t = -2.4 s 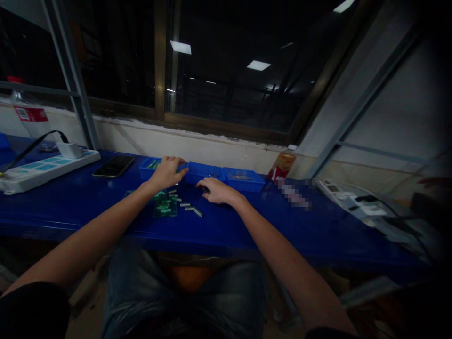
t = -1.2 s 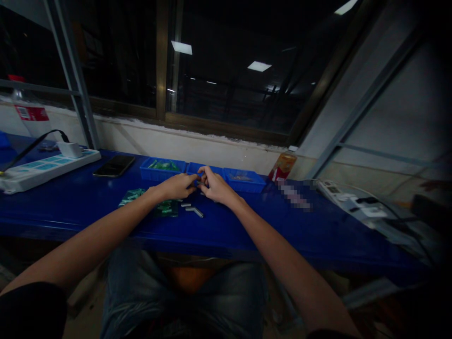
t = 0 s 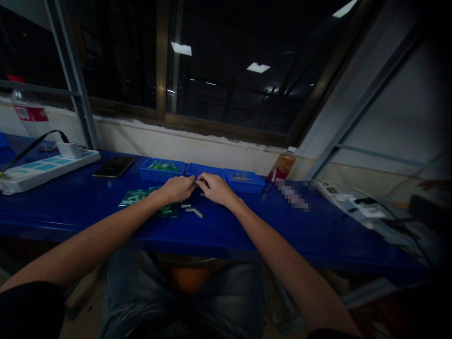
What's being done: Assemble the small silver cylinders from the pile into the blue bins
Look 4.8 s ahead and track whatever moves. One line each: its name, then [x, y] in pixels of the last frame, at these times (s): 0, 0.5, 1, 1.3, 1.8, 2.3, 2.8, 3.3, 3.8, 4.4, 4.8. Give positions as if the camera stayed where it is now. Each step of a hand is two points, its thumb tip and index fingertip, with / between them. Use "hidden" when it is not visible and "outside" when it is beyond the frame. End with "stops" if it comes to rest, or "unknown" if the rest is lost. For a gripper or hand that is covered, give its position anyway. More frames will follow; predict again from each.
small silver cylinder: [196, 182] [197, 179] [197, 181] [196, 177] [198, 181] [197, 180] [197, 178] [197, 179] [197, 178] [197, 177] [203, 174]
right hand: [198, 182]/[198, 183] [199, 180]/[197, 177] [199, 179]/[201, 184] [199, 180]/[196, 175] [200, 182]/[197, 182] [199, 177]/[202, 184] [199, 181]/[196, 177] [200, 176]/[203, 184] [200, 179]/[199, 178] [199, 181]/[197, 176] [205, 172]/[206, 175]

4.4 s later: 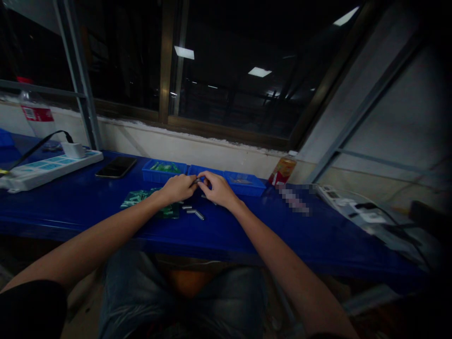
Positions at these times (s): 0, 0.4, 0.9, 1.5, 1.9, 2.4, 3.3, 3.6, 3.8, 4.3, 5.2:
small silver cylinder: [198, 179] [204, 176] [220, 173] hidden hidden hidden hidden hidden hidden hidden hidden
small silver cylinder: [205, 196] [205, 196] [205, 196] [202, 199] [201, 196] [200, 182] [200, 177] stops
left hand: [197, 184]/[196, 181] [199, 185]/[196, 185] [201, 196]/[201, 195] [199, 200]/[198, 197] [197, 194]/[196, 193] [198, 178]/[195, 181] [199, 180]/[196, 182] [200, 179]/[196, 184] [200, 181]/[198, 182] [198, 178]/[197, 181] [199, 178]/[199, 179]
right hand: [200, 183]/[198, 178] [207, 174]/[207, 177] [217, 173]/[217, 174] [214, 175]/[215, 177] [206, 178]/[206, 178] [201, 186]/[200, 180] [202, 179]/[201, 178] [203, 180]/[200, 177] [203, 178]/[202, 181] [202, 180]/[200, 176] [203, 178]/[201, 176]

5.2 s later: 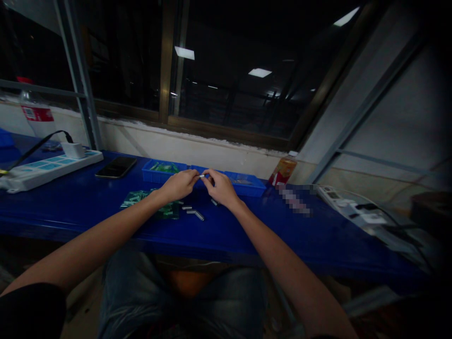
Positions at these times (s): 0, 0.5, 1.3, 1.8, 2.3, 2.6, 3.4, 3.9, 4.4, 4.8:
small silver cylinder: [202, 176] [201, 175] [202, 173] [221, 171] hidden hidden hidden hidden hidden hidden
small silver cylinder: [215, 202] [215, 202] [215, 202] [215, 202] [214, 201] [211, 197] [204, 182] [201, 179] [200, 176] [201, 175]
left hand: [199, 178]/[199, 179] [198, 177]/[197, 178] [198, 173]/[197, 177] [208, 191]/[209, 187] [213, 205]/[218, 200] [207, 203]/[208, 200] [199, 183]/[199, 183] [194, 176]/[196, 178] [193, 179]/[199, 176] [201, 178]/[202, 175]
right hand: [203, 178]/[201, 176] [203, 179]/[200, 173] [203, 179]/[200, 173] [219, 171]/[220, 174] [217, 173]/[217, 175] [219, 172]/[219, 174] [211, 183]/[206, 174] [201, 181]/[203, 182] [203, 178]/[204, 182] [206, 174]/[204, 181]

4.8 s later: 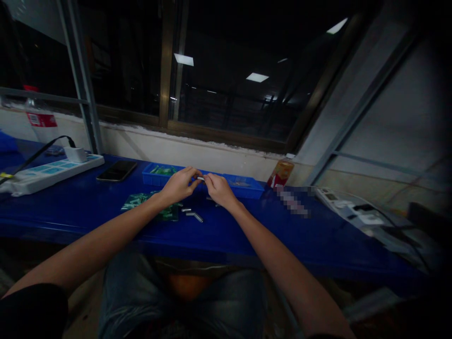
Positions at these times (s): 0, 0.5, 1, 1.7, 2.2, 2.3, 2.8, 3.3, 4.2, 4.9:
right hand: [205, 177]/[204, 183] [202, 179]/[201, 181] [201, 182]/[201, 175] [203, 178]/[203, 178] [204, 178]/[202, 179] [205, 177]/[204, 180] [206, 178]/[203, 181] [203, 179]/[202, 180] [203, 179]/[201, 177] [204, 180]/[203, 172]

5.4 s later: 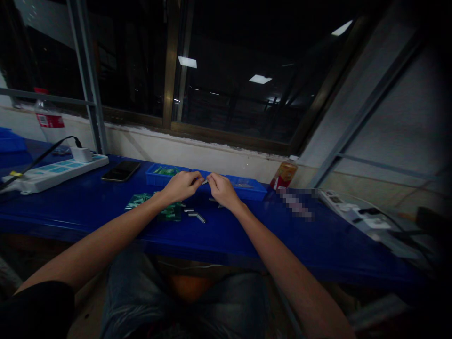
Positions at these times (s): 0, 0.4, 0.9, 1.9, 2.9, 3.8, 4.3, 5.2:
small silver cylinder: [211, 200] [211, 200] [211, 200] [211, 200] [211, 200] [211, 200] [206, 200] [202, 182]
left hand: [204, 179]/[201, 184] [203, 178]/[200, 183] [203, 179]/[202, 180] [202, 179]/[205, 175] [203, 180]/[207, 175] [208, 201]/[213, 197] [202, 199]/[202, 198] [202, 185]/[205, 180]
right hand: [207, 177]/[207, 185] [207, 179]/[204, 178] [208, 177]/[206, 182] [205, 179]/[204, 184] [207, 179]/[209, 190] [218, 174]/[218, 180] [216, 176]/[216, 179] [206, 182]/[207, 188]

